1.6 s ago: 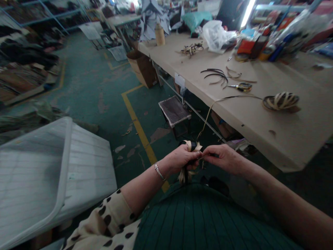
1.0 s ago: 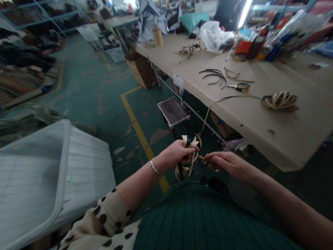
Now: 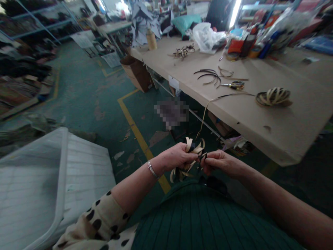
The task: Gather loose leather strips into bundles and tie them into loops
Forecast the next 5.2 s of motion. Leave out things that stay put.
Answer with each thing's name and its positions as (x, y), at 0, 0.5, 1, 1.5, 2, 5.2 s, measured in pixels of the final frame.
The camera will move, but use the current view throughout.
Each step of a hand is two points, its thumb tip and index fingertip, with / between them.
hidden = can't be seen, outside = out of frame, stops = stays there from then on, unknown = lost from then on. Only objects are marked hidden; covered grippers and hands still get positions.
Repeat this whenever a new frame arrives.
bundle of black and tan leather strips: (188, 158) (187, 159) (190, 160) (188, 162) (188, 159) (129, 136)
left hand: (202, 158)/(198, 163) (198, 157)/(195, 160) (201, 164)/(198, 168) (199, 161)/(196, 165) (200, 158)/(196, 161) (122, 132)/(121, 131)
right hand: (204, 161)/(201, 167) (208, 153)/(205, 156) (208, 164)/(210, 168) (208, 157)/(201, 156) (208, 163)/(207, 163) unknown

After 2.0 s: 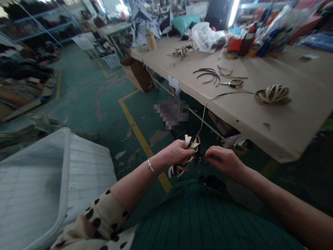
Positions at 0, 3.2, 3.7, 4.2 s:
bundle of black and tan leather strips: (186, 155) (129, 135) (139, 144) (166, 157)
left hand: (198, 153)/(194, 157) (122, 130)/(122, 130) (134, 136)/(132, 135) (168, 145)/(169, 146)

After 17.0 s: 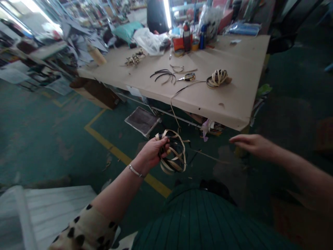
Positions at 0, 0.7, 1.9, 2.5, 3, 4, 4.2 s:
bundle of black and tan leather strips: (172, 151) (161, 160) (163, 173) (120, 171) (68, 190) (174, 165) (175, 165)
left hand: (169, 139)/(168, 141) (164, 147)/(162, 151) (170, 176)/(165, 180) unknown

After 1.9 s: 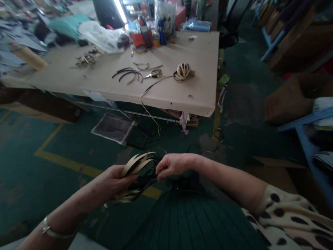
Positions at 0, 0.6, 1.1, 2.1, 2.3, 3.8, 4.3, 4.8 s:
bundle of black and tan leather strips: (135, 176) (79, 193) outside (149, 165) (150, 165) outside outside (37, 198)
right hand: (158, 182)/(160, 182) (199, 161)/(202, 162) (221, 142)/(225, 144) (153, 163)/(158, 158) (163, 158)/(166, 160) (185, 159)/(190, 157) (212, 144)/(214, 144) (181, 158)/(186, 159)

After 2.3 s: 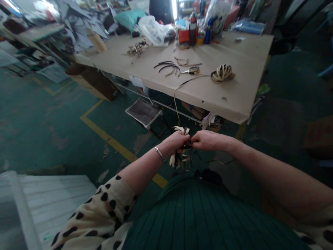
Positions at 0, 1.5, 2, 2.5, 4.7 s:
bundle of black and tan leather strips: (181, 148) (71, 128) (69, 161) (117, 139) (145, 140)
right hand: (194, 146)/(194, 148) (218, 151)/(221, 152) (245, 147)/(245, 149) (219, 147)/(221, 151) (262, 137)/(262, 142)

